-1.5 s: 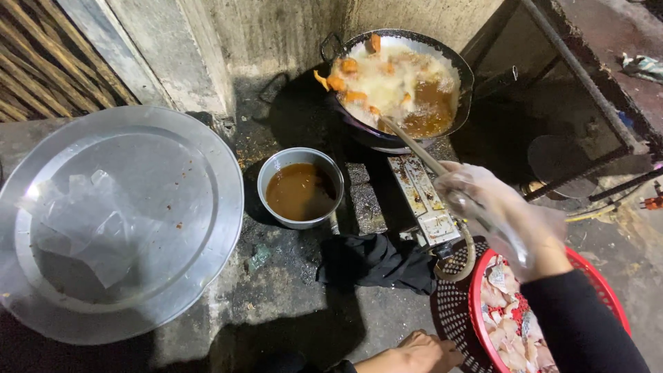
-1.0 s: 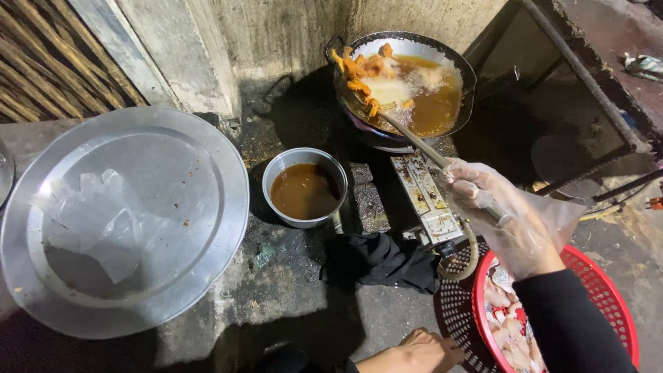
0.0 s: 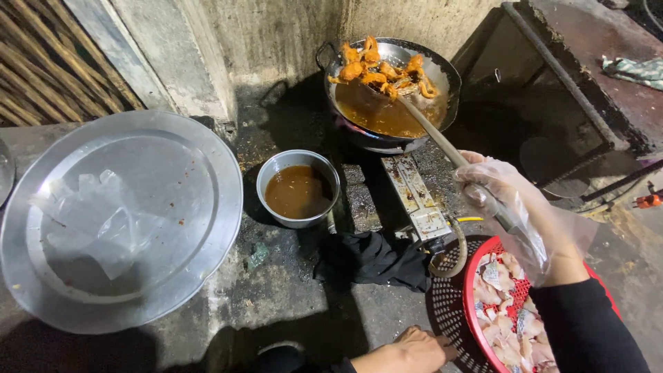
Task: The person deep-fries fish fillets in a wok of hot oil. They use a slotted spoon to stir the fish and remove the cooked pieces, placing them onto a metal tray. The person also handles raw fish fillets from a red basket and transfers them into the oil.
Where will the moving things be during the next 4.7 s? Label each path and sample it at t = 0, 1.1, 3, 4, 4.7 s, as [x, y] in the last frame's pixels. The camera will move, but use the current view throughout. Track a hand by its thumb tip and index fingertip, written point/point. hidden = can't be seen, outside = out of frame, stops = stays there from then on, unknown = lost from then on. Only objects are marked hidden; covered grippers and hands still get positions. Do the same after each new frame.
long-handled metal slotted spoon: [420, 118] [421, 117] hidden [412, 136] [445, 137]
loose clear plastic glove: [102, 223] [102, 223] outside [386, 333] [402, 330]
larger batch of golden fried fish pieces: [381, 70] [384, 68] [127, 237] stops
smaller batch of golden fried fish pieces: hidden hidden hidden [362, 91] [410, 104]
left hand: [442, 372]/[447, 356] [127, 255]/[113, 256] outside outside/[380, 352] outside/[396, 343]
right hand: [466, 183]/[449, 164] [471, 166]/[461, 154] unknown

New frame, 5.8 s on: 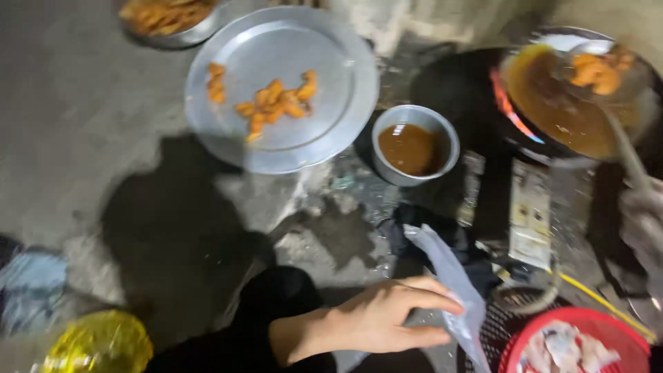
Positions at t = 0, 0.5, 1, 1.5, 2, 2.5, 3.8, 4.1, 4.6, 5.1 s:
long-handled metal slotted spoon: [620, 135] [493, 105] [374, 35] [398, 76] [328, 71] [317, 69] [420, 186] [427, 192] stops
loose clear plastic glove: [456, 285] [401, 268] [379, 244] [388, 244] [394, 250] [391, 251] [382, 246] [366, 238] [272, 53] [226, 87]
smaller batch of golden fried fish pieces: [599, 69] [465, 39] [358, 61] [296, 74] stops
left hand: [444, 337]/[460, 312] [409, 338]/[436, 315] [387, 325]/[419, 298] [395, 322]/[422, 302] [394, 321]/[422, 303] [390, 316]/[416, 300] [395, 318]/[419, 293] [379, 311]/[399, 280] [233, 103]/[244, 90] [193, 120]/[193, 120]
right hand: [618, 194]/[599, 169] [468, 200]/[448, 163] [394, 110]/[375, 81] [397, 146]/[388, 133] [361, 146]/[359, 114] [391, 178]/[357, 107] [433, 242]/[443, 219] [447, 221]/[456, 202] [503, 242]/[531, 220] [522, 257]/[545, 238]

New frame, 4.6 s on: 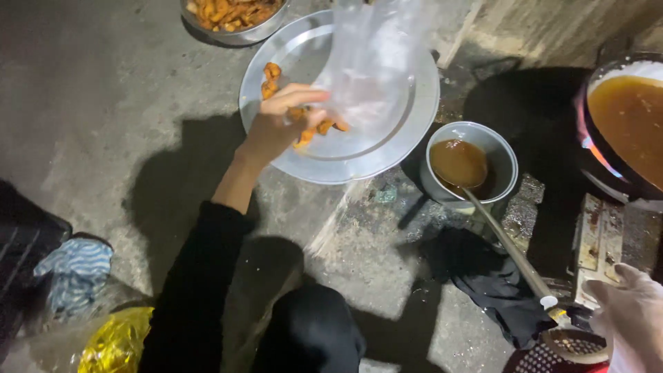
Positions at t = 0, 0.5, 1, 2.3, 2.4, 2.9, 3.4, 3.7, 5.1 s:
loose clear plastic glove: [373, 67] [287, 95] [326, 112] [293, 155] [296, 165] [301, 163] stops
left hand: [321, 116]/[327, 101] [256, 123]/[254, 122] [284, 98]/[309, 96] [299, 111]/[291, 116] [340, 121]/[332, 123] outside outside outside unknown
right hand: [587, 289]/[621, 267] [600, 305]/[628, 287] [603, 305]/[623, 289] outside outside outside [593, 332]/[595, 350] [607, 331]/[587, 343] outside

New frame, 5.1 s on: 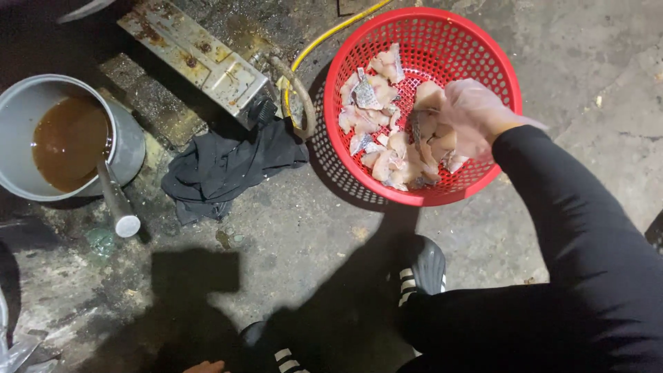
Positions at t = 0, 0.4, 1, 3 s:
handful of raw fish fillets: [443, 112] [424, 108] [410, 107] outside
right hand: [442, 116]/[449, 110] [457, 83]/[450, 96] [422, 93]/[411, 115] outside

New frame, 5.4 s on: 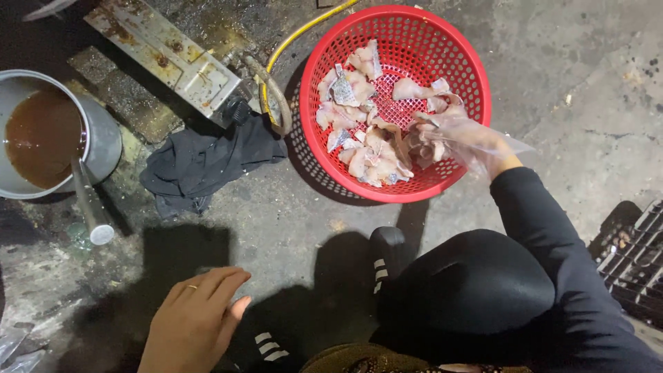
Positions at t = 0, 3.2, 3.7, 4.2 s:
handful of raw fish fillets: hidden [380, 133] [430, 114] [413, 123]
left hand: [244, 302]/[246, 278] [209, 353]/[204, 326] [238, 341]/[234, 315] [243, 328]/[239, 306]
right hand: [423, 126]/[416, 119] outside [431, 130]/[433, 126] [426, 115]/[426, 103]

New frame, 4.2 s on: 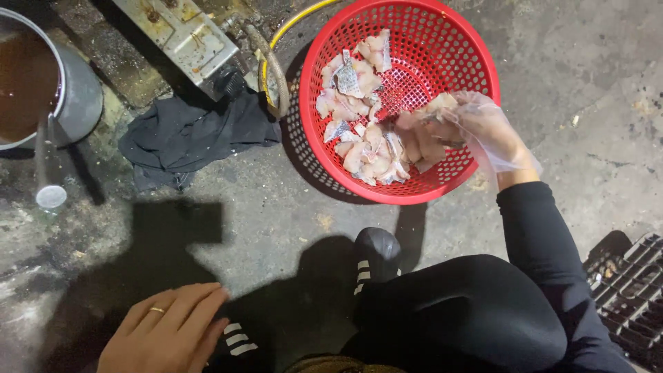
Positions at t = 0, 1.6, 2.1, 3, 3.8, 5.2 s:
handful of raw fish fillets: [430, 116] outside hidden hidden hidden hidden
handful of raw fish fillets: [423, 150] hidden hidden [418, 131] [420, 133] outside
right hand: [444, 109]/[445, 98] outside unknown

